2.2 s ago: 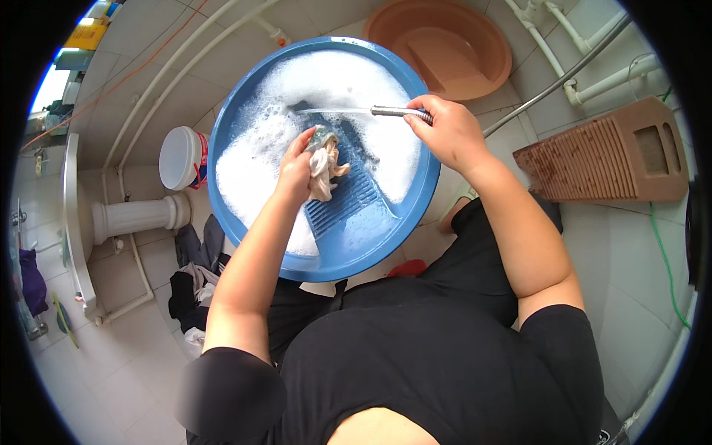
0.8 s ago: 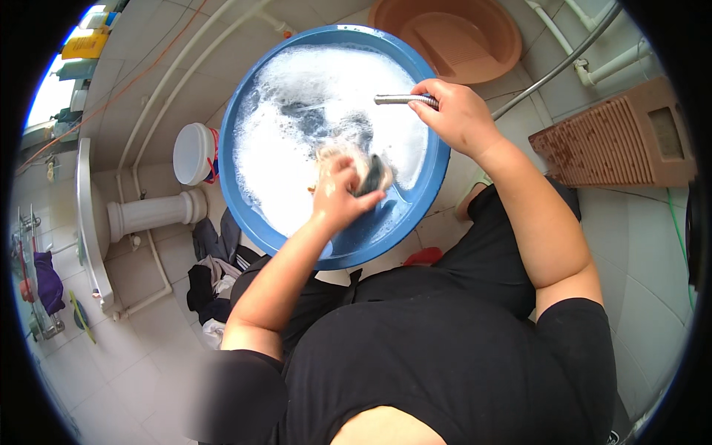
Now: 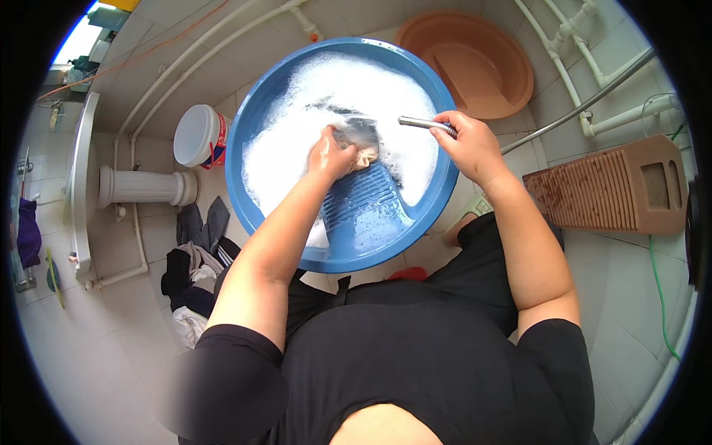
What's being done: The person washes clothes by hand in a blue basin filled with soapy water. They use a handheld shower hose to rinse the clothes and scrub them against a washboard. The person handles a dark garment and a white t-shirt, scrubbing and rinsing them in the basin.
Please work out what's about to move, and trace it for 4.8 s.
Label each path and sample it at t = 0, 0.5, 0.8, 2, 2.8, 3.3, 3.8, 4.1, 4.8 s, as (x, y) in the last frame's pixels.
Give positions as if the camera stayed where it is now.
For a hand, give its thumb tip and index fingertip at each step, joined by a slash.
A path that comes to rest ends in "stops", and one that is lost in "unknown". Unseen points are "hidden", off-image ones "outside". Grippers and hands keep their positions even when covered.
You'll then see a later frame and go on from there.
beige garment with green trim: (358, 154) (358, 166) (370, 163) (370, 178) (325, 129) (313, 111) (319, 126) (317, 133) (304, 126)
metal shower hose: (426, 123) (427, 126) (424, 127) (428, 127) (428, 123) (429, 125) (426, 123) (428, 127) (439, 143)
left hand: (349, 140)/(337, 138) (352, 159)/(346, 170) (362, 183)/(352, 183) (362, 178)/(353, 162) (302, 121)/(298, 114) (317, 128)/(293, 120) (346, 150)/(326, 143) (355, 174)/(339, 139) (367, 165)/(346, 141)
right hand: (437, 130)/(439, 124) (436, 132)/(439, 127) (434, 133)/(437, 125) (438, 133)/(440, 126) (438, 130)/(442, 124) (438, 131)/(441, 125) (436, 130)/(438, 124) (438, 133)/(440, 124) (447, 153)/(450, 142)

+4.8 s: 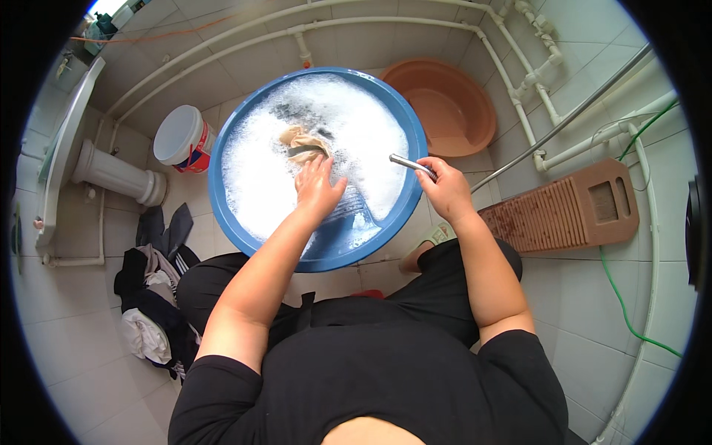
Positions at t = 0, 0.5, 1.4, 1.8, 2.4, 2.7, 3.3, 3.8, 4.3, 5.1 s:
beige garment with green trim: (305, 145) (305, 145) (305, 145) (305, 145) (300, 166) (296, 176) (300, 163) (284, 166) (319, 182) (323, 212)
metal shower hose: (413, 165) (473, 129) hidden (540, 118) (462, 160) (436, 162) stops
left hand: (344, 182)/(328, 158) (355, 186)/(342, 162) (336, 183)/(323, 161) (319, 183)/(299, 164) (278, 180)/(282, 176) (267, 190)/(266, 185) (283, 165)/(278, 167) (271, 172)/(289, 157) (304, 178)/(299, 170) (322, 181)/(318, 183)
right hand: (419, 172)/(422, 164) (474, 140)/(479, 129) unknown

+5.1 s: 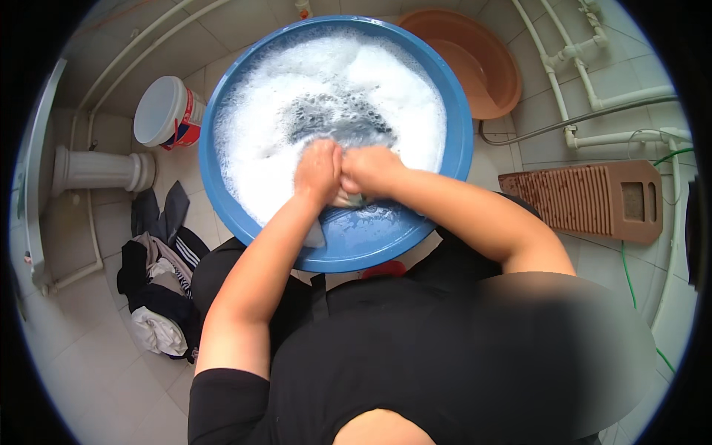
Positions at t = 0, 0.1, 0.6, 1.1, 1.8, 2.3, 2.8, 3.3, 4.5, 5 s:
beige garment with green trim: (347, 194) (347, 169) (347, 162) (347, 168) (361, 172) (343, 158) (347, 171) (310, 160) (337, 157) (324, 163)
left hand: (342, 153)/(336, 155) (336, 135)/(326, 138) (336, 136)/(329, 136) (339, 151)/(330, 146) (324, 170)/(322, 165) (293, 159)/(295, 164) (309, 170)/(303, 162) (278, 129)/(297, 134) (287, 136)/(290, 131) (298, 123)/(317, 124)
right hand: (349, 183)/(359, 180) (349, 149)/(358, 145) (348, 158)/(359, 151) (355, 173)/(361, 155) (365, 155)/(380, 150) (385, 84)/(390, 87) (340, 140)/(333, 115) (269, 171)/(279, 158) (341, 126)/(353, 115) (296, 135)/(304, 136)

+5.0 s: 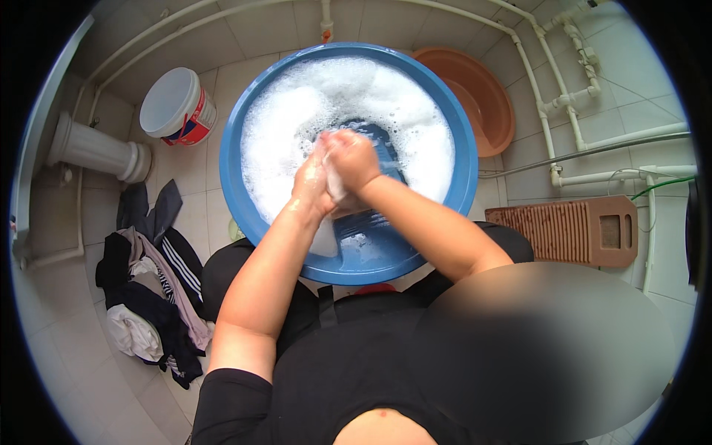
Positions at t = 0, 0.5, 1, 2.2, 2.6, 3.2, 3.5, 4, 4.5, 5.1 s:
beige garment with green trim: (337, 184) (357, 188) (364, 158) (331, 167) (354, 150) (331, 164) (324, 163) (319, 191) (333, 148) (323, 166)
left hand: (319, 142)/(337, 145) (318, 155)/(338, 159) (345, 169)/(350, 166) (312, 165)/(304, 149) (339, 202)/(348, 192) (308, 141)/(323, 142) (310, 137)/(335, 141) (310, 142)/(325, 150) (316, 146)/(318, 141) (314, 138)/(339, 144)
right hand: (318, 153)/(324, 155) (313, 162)/(321, 169) (388, 90)/(396, 87) (361, 149)/(361, 142) (405, 122)/(405, 114) (350, 149)/(342, 143) (300, 202)/(291, 185) (314, 164)/(316, 162) (357, 160)/(357, 141) (299, 202)/(304, 198)

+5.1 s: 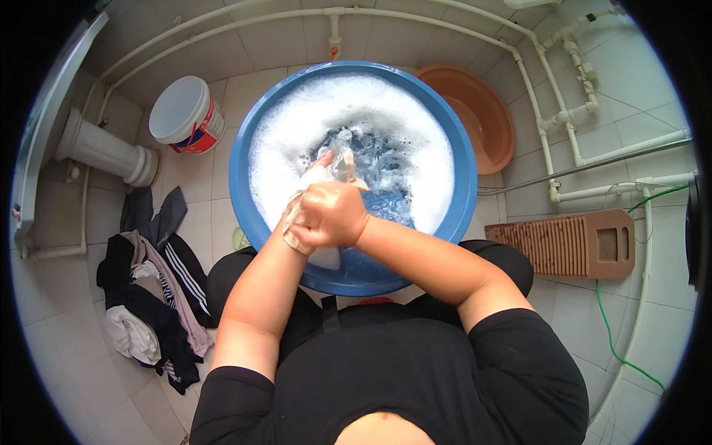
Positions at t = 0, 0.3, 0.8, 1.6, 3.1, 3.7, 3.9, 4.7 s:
beige garment with green trim: (332, 180) (319, 189) (333, 165) (336, 187) (345, 173) (334, 182) (327, 180) (335, 178)
left hand: (323, 153)/(347, 160) (328, 166)/(342, 171) (320, 159)/(326, 157) (324, 162)/(340, 162) (298, 152)/(324, 145) (327, 163)/(342, 163) (331, 166)/(338, 175) (316, 153)/(329, 151)
right hand: (308, 213)/(313, 209) (322, 184)/(330, 188) (354, 170)/(354, 150) (331, 160)/(337, 165) (376, 171)/(381, 154) (329, 173)/(335, 176) (323, 186)/(330, 188) (340, 168)/(336, 162)

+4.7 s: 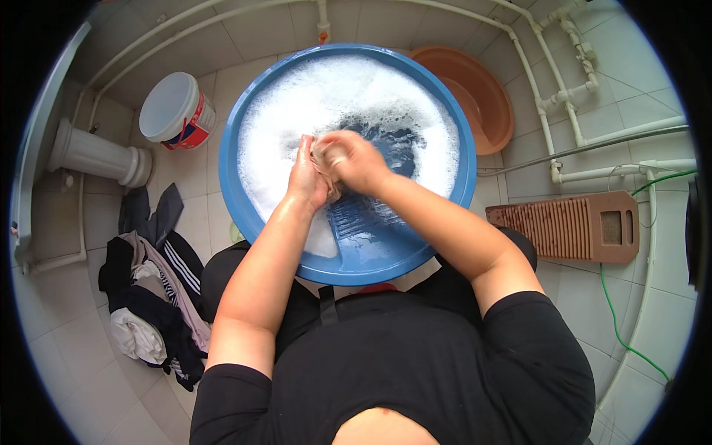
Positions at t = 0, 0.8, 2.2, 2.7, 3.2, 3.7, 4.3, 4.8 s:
beige garment with green trim: (328, 165) (340, 179) (340, 167) (327, 158) (338, 191) (335, 170) (318, 164) (338, 181)
left hand: (307, 139)/(320, 137) (318, 153)/(341, 152) (307, 146)/(330, 144) (297, 137)/(328, 134) (317, 154)/(334, 150) (295, 144)/(323, 142) (311, 146)/(327, 146) (309, 146)/(335, 147)
right hand: (332, 154)/(327, 148) (338, 144)/(347, 147) (342, 136)/(353, 125) (323, 162)/(323, 143) (314, 166)/(323, 164) (346, 153)/(351, 131) (297, 198)/(299, 187) (331, 139)/(339, 133)

